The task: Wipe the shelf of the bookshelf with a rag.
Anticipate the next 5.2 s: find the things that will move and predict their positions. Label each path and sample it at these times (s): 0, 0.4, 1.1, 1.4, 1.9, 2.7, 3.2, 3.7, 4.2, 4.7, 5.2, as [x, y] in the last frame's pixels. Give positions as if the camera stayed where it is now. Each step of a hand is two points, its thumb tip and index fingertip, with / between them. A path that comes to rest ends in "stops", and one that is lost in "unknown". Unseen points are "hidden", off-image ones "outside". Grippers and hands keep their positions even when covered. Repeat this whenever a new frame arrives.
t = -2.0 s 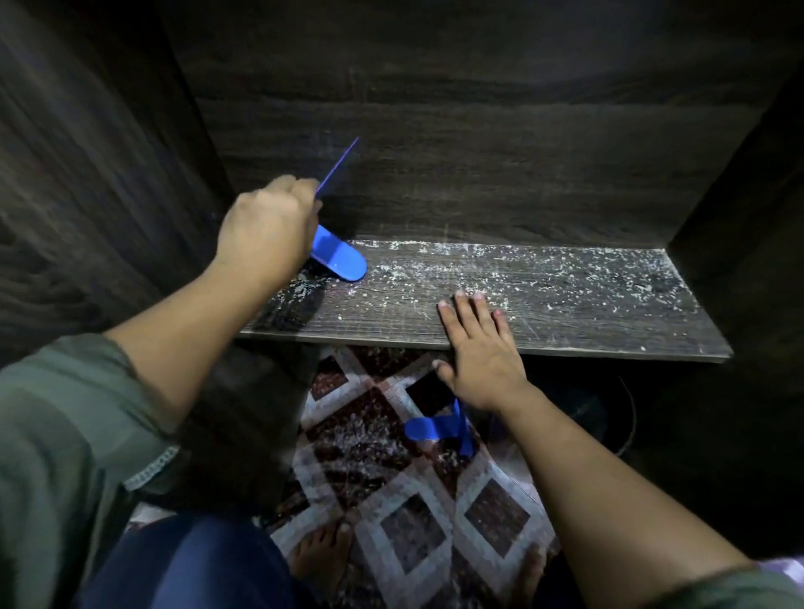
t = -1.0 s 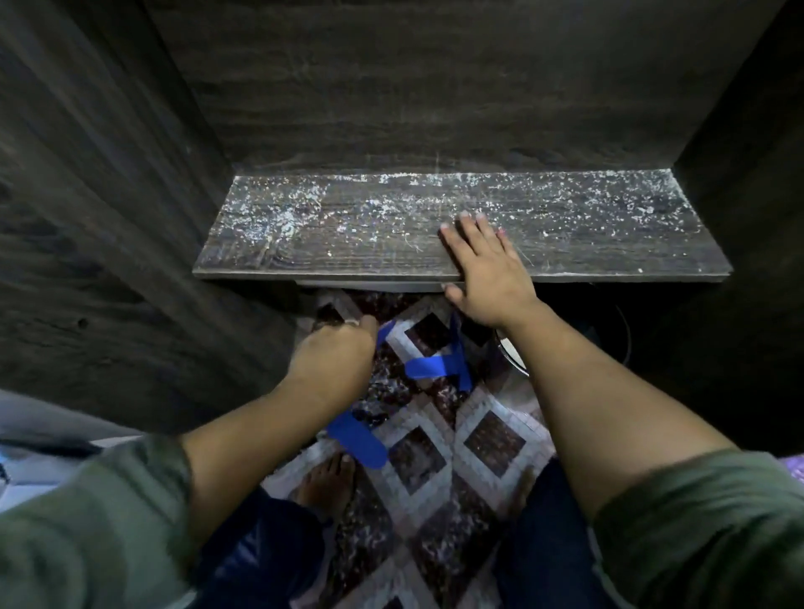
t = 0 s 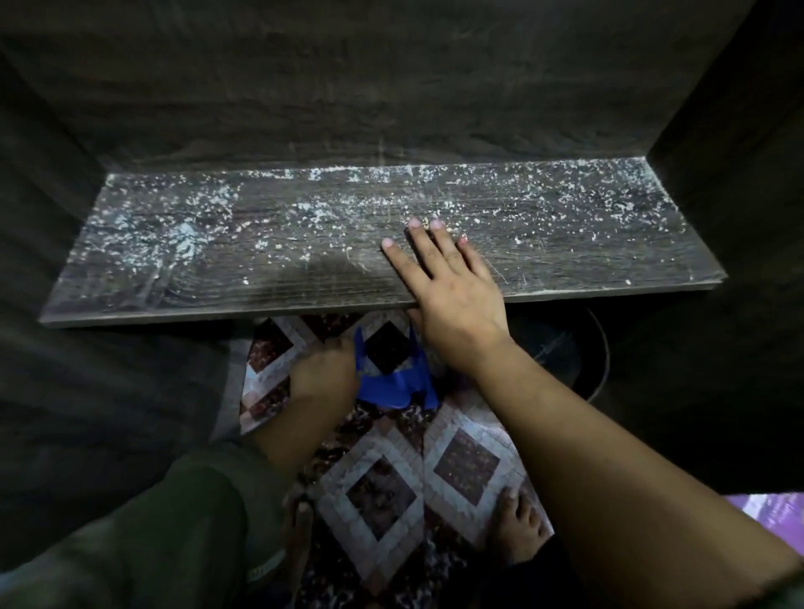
light blue rag: hidden hidden hidden hidden hidden [626, 191] [661, 194] [664, 203] [599, 211] [527, 226] [585, 215]
wood-patterned trash bin: [559, 354] [559, 354] [559, 354] [559, 354] [559, 354] [528, 360] [534, 366] [506, 425] [506, 404] [496, 404] [502, 396]
left hand: [349, 382]/[338, 359] [331, 354]/[330, 290] unknown
right hand: [416, 293]/[390, 228] [406, 295]/[403, 221] outside unknown

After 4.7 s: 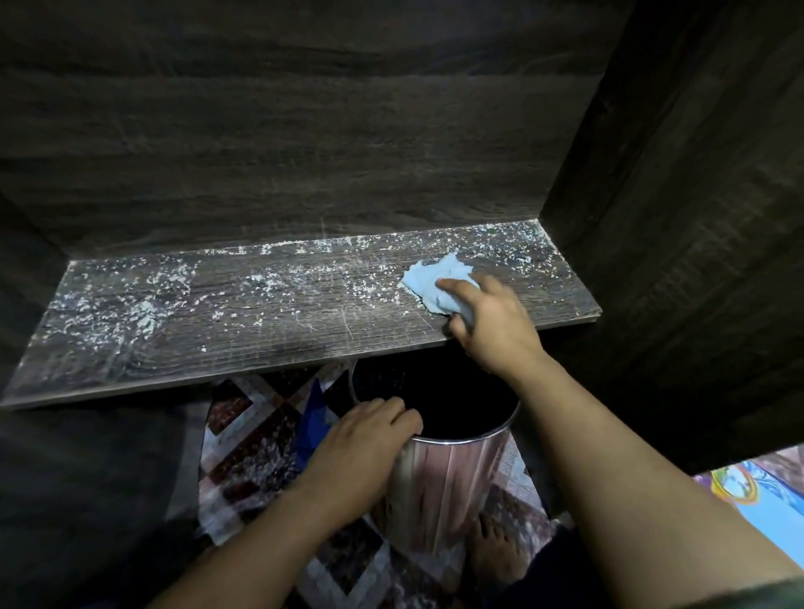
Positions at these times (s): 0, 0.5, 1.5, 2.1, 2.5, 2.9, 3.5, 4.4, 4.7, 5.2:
light blue rag: [442, 284] [487, 271] [488, 265] [449, 266] [436, 281] [439, 278] [404, 260] [408, 269] [402, 291] [411, 265]
wood-patterned trash bin: [435, 437] [444, 428] [447, 437] [429, 440] [401, 441] [405, 471] [386, 462] [376, 467] [376, 470] [369, 472]
left hand: [388, 473]/[412, 443] [397, 452]/[414, 433] [396, 464]/[418, 446] [381, 460]/[416, 450] [377, 473]/[398, 459] [365, 479]/[392, 463] [343, 473]/[374, 448] [348, 460]/[372, 450] [349, 455]/[375, 444] [350, 453]/[375, 443]
right hand: [454, 317]/[442, 275] [484, 304]/[480, 266] [474, 294]/[477, 262] [465, 296]/[448, 261] [458, 306]/[439, 280] [442, 311]/[434, 274] [422, 290]/[405, 256] [404, 294]/[405, 269] [420, 326]/[407, 298] [424, 294]/[417, 258]

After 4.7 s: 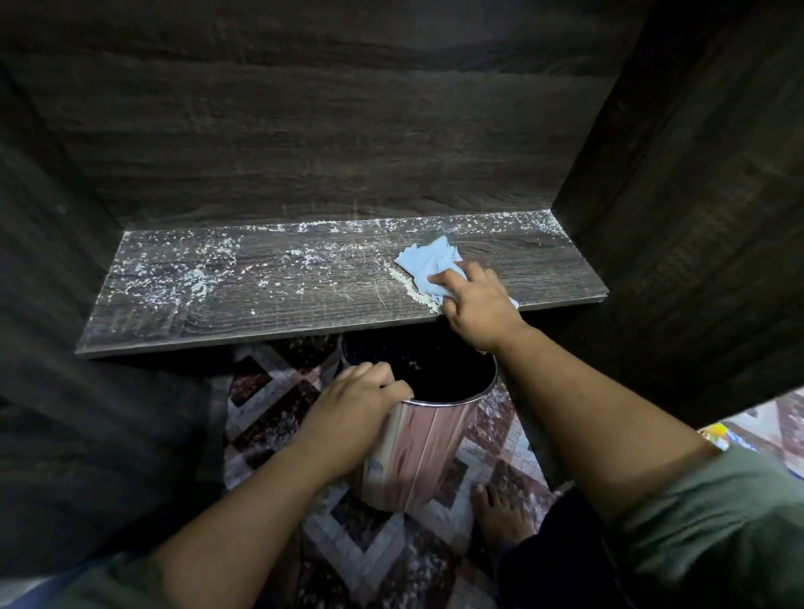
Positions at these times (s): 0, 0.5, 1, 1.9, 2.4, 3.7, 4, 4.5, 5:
light blue rag: [432, 266] [443, 241] [411, 248] [421, 294] [405, 261] [419, 256] [437, 291] [490, 246] [543, 235]
wood-patterned trash bin: [420, 408] [415, 409] [412, 408] [413, 412] [409, 410] [428, 406] [445, 405] [474, 392] [462, 394]
left hand: [386, 406]/[408, 398] [388, 404]/[409, 397] [376, 425]/[396, 408] [385, 406]/[407, 398] [372, 409]/[399, 398] [389, 411]/[415, 397] [416, 393]/[430, 404] [433, 386]/[468, 378] [427, 395]/[454, 385]
right hand: [446, 299]/[433, 275] [452, 270]/[445, 237] [421, 259]/[421, 239] [437, 294]/[421, 272] [408, 270]/[399, 248] [424, 266]/[414, 248] [451, 299]/[436, 284] [492, 257]/[490, 234] [523, 241]/[539, 228]

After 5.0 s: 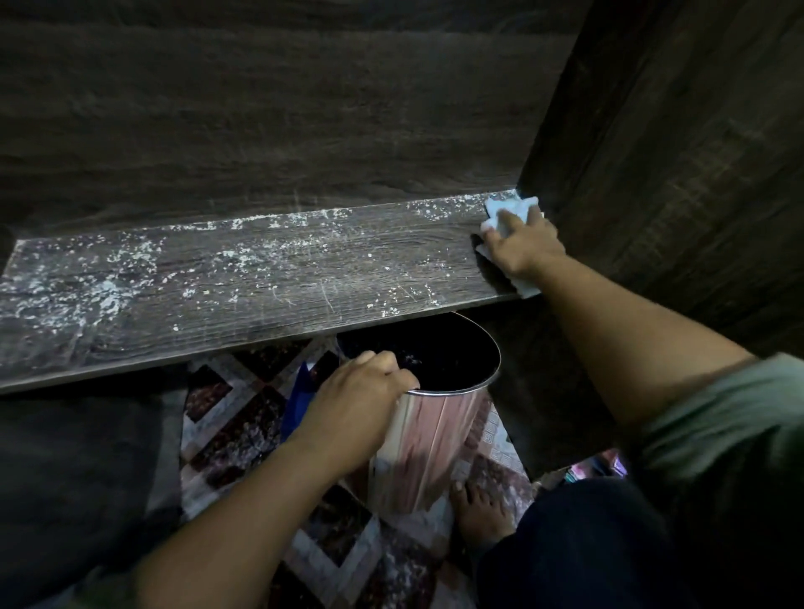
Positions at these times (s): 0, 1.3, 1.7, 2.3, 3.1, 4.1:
light blue rag: [507, 219] [406, 232] [382, 303] [408, 284] [476, 210] [472, 210]
wood-patterned trash bin: [423, 404] [385, 421] [386, 422] [392, 422] [416, 405] [411, 408]
left hand: [385, 408]/[413, 395] [344, 414]/[381, 401] [329, 439]/[367, 418] [338, 433]/[375, 413] [386, 409]/[410, 386] [376, 403]/[411, 383]
right hand: [486, 226]/[504, 210] [404, 254]/[406, 222] [418, 327]/[378, 306] [437, 310]/[415, 283] [470, 233]/[474, 209] [484, 231]/[476, 201]

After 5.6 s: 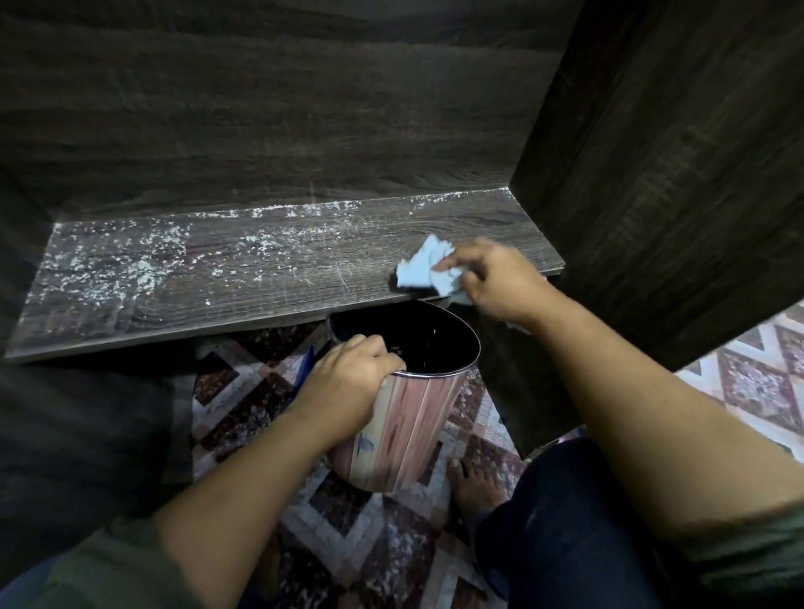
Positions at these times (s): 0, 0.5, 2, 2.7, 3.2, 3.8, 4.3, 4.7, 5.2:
light blue rag: [431, 267] [420, 242] [419, 253] [445, 229] [503, 227] [419, 274] [423, 246] [418, 301] [444, 232]
left hand: [372, 382]/[402, 369] [364, 390]/[392, 372] [375, 368]/[406, 354] [370, 374]/[402, 361] [371, 375]/[398, 368] [361, 407]/[394, 386] [354, 405]/[390, 386] [366, 382]/[400, 366] [370, 394]/[401, 375]
right hand: [464, 272]/[436, 267] [427, 270]/[415, 240] [438, 263]/[414, 258] [453, 251]/[447, 227] [500, 247]/[503, 227] [453, 291]/[420, 277] [449, 254]/[428, 238] [451, 300]/[411, 296] [467, 261]/[446, 226]

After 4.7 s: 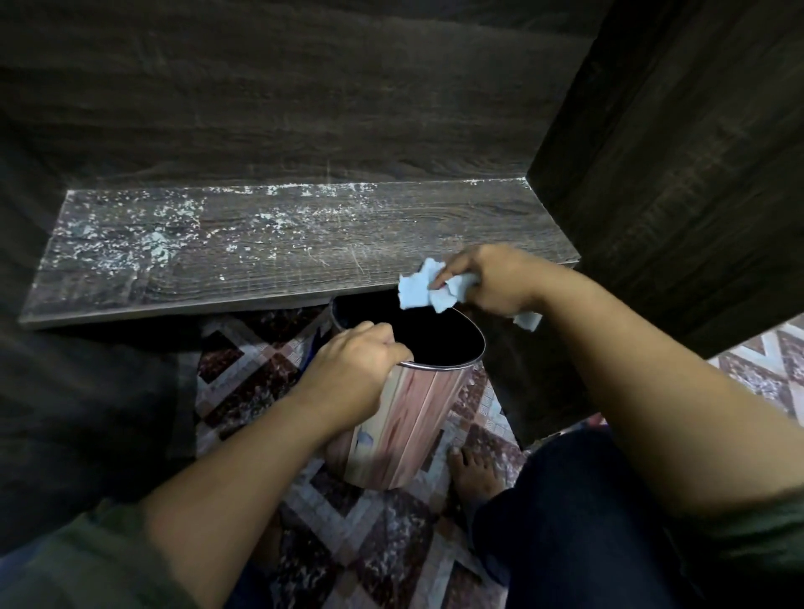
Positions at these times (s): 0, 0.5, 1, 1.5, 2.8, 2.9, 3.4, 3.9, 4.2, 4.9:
light blue rag: [433, 288] [463, 219] [473, 190] [519, 167] [509, 184] [506, 185] [512, 179] [503, 188] [496, 161] [495, 180]
wood-patterned trash bin: [410, 383] [413, 377] [419, 361] [423, 361] [428, 357] [427, 357] [425, 359] [429, 358] [429, 359] [417, 362]
left hand: [378, 366]/[413, 352] [381, 378]/[413, 361] [398, 343]/[424, 330] [410, 343]/[427, 329] [405, 340]/[431, 328] [404, 340]/[430, 327] [401, 342]/[428, 330] [405, 344]/[430, 330] [402, 348]/[427, 332] [391, 362]/[414, 342]
right hand: [467, 288]/[427, 282] [485, 249]/[464, 213] [461, 197]/[476, 167] [500, 181]/[519, 151] [494, 192]/[512, 176] [495, 197]/[504, 179] [490, 191]/[510, 177] [496, 203]/[501, 171] [503, 171]/[494, 152] [493, 197]/[492, 176]

